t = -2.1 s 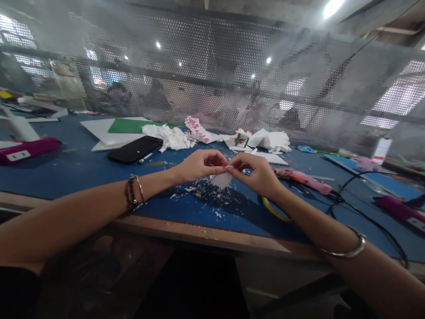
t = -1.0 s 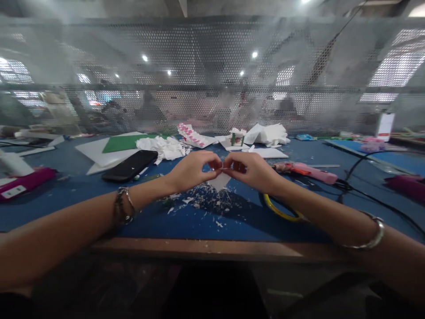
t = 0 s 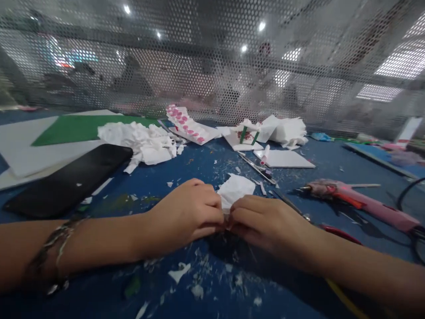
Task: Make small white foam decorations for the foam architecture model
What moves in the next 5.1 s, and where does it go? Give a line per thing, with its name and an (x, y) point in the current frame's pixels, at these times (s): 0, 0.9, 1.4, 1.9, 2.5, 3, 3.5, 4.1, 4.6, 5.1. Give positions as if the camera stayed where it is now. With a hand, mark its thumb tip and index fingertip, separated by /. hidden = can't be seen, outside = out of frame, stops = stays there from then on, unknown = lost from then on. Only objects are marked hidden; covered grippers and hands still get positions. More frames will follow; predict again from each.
white tissue paper piece: (234, 191) (233, 188) (230, 188) (231, 186) (231, 183) (232, 193) (229, 207) (228, 211) (229, 219) (231, 221)
left hand: (222, 223)/(218, 231) (218, 218)/(220, 226) (218, 220)/(219, 227) (221, 216)/(218, 228) (224, 226)/(221, 227) (233, 205)/(232, 210) (232, 205)/(235, 211) (231, 207)/(235, 212) (233, 204)/(232, 212) (234, 203)/(233, 213)
right hand: (232, 230)/(233, 234) (230, 223)/(228, 232) (231, 229)/(233, 237) (231, 225)/(230, 231) (235, 225)/(232, 229) (242, 207)/(241, 205) (237, 214)/(235, 210) (237, 222)/(229, 214) (238, 214)/(234, 218) (236, 223)/(232, 213)

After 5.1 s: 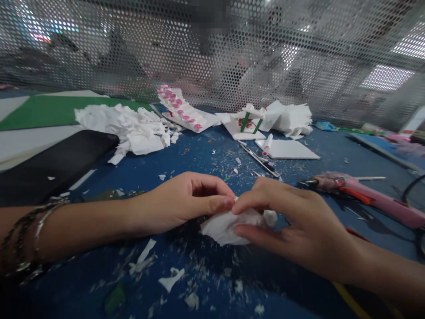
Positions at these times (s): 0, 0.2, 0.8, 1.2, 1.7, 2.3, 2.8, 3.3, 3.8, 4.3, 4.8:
white tissue paper piece: (232, 223) (234, 222) (236, 227) (238, 233) (239, 223) (236, 230) (233, 226) (230, 227) (229, 233) (235, 233) (236, 224)
left hand: (236, 203)/(234, 214) (237, 203)/(238, 211) (236, 209)/(233, 218) (236, 222)/(233, 222) (233, 208)/(236, 212) (236, 208)/(234, 213) (235, 203)/(234, 208) (235, 207)/(236, 213) (235, 210)/(235, 218) (235, 210)/(236, 217) (233, 203)/(233, 206)
right hand: (239, 226)/(233, 215) (242, 214)/(237, 211) (244, 212)/(244, 216) (240, 210)/(245, 217) (241, 201)/(244, 209) (243, 207)/(244, 211) (242, 205)/(238, 207) (257, 223)/(238, 225) (250, 226)/(241, 231) (242, 213)/(247, 219) (246, 199)/(248, 201)

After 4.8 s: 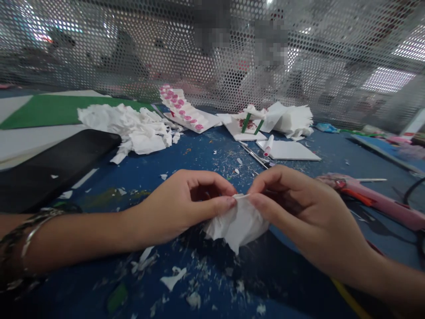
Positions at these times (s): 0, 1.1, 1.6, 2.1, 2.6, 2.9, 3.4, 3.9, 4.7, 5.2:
white tissue paper piece: (238, 223) (235, 228) (231, 236) (237, 234) (236, 221) (236, 223) (232, 218) (235, 223) (235, 232) (238, 232)
left hand: (235, 203)/(235, 205) (235, 213)/(237, 221) (235, 220)/(237, 227) (242, 226)/(240, 227) (239, 209)/(239, 210) (240, 209)/(238, 216) (236, 201)/(235, 208) (238, 205)/(238, 213) (240, 214)/(242, 229) (234, 214)/(238, 226)
right hand: (248, 199)/(250, 201) (249, 219)/(242, 219) (243, 222)/(248, 222) (246, 215)/(252, 221) (249, 211)/(255, 219) (245, 209)/(253, 217) (250, 217)/(241, 217) (259, 225)/(246, 220) (259, 223)/(248, 225) (244, 218)/(252, 223)

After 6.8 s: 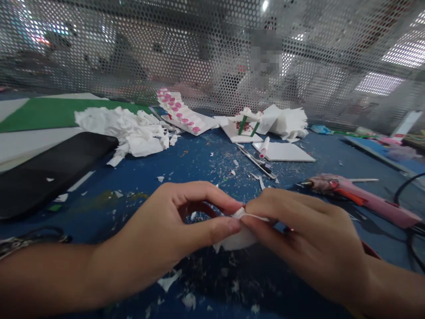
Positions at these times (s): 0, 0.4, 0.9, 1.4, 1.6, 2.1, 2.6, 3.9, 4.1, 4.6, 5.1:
white tissue paper piece: (239, 235) (235, 233) (235, 232) (235, 239) (234, 231) (243, 238) (235, 234) (233, 242) (233, 242) (233, 252) (260, 251)
left hand: (238, 224)/(244, 221) (233, 216)/(237, 218) (234, 214)/(235, 215) (239, 220)/(236, 228) (237, 209)/(236, 203) (234, 230)/(244, 226) (233, 210)/(227, 215) (230, 214)/(231, 220) (232, 215)/(234, 221) (234, 226)/(236, 232) (233, 213)/(235, 218)
right hand: (247, 218)/(245, 229) (243, 223)/(244, 231) (248, 223)/(241, 230) (243, 228)/(250, 241) (245, 218)/(241, 228) (255, 230)/(248, 236) (248, 229)/(240, 223) (249, 233)/(228, 228) (254, 235)/(234, 232) (258, 243)/(240, 239) (248, 216)/(235, 217)

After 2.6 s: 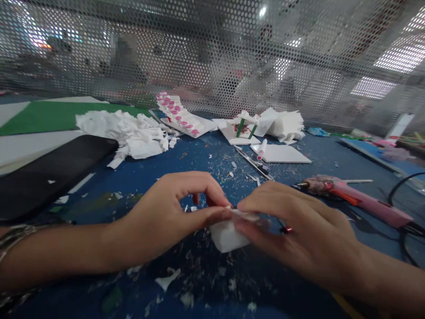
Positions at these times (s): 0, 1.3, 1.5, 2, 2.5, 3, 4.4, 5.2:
white tissue paper piece: (231, 233) (230, 241) (230, 241) (230, 250) (255, 249) (247, 247) (237, 247) (244, 236)
left hand: (230, 210)/(224, 215) (227, 214)/(228, 220) (229, 215)/(231, 220) (231, 225)/(233, 231) (230, 212)/(232, 218) (226, 214)/(226, 220) (229, 225)/(227, 233) (227, 218)/(235, 222)
right hand: (244, 228)/(236, 222) (245, 232)/(225, 227) (250, 234)/(230, 231) (253, 241)/(236, 237) (244, 216)/(231, 217) (244, 217)/(226, 227) (241, 229)/(239, 234) (241, 224)/(243, 230)

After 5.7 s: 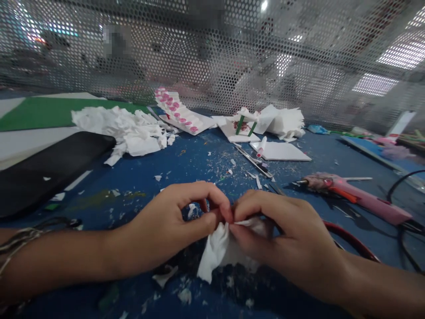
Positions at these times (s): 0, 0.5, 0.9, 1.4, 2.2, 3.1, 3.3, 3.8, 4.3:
white tissue paper piece: (231, 245) (235, 227) (236, 235) (234, 237) (236, 238) (231, 235) (230, 233) (229, 234) (226, 227)
left hand: (217, 213)/(229, 224) (224, 217)/(237, 209) (228, 217)/(238, 201) (228, 213)/(228, 212) (221, 221)/(236, 219) (226, 213)/(236, 218) (227, 214)/(239, 216) (231, 218)/(234, 219) (228, 206)/(227, 209)
right hand: (234, 225)/(239, 232) (245, 212)/(247, 221) (239, 218)/(245, 223) (237, 221)/(241, 228) (242, 228)/(246, 240) (238, 225)/(245, 239) (240, 221)/(246, 236) (238, 218)/(240, 224) (239, 223)/(229, 224)

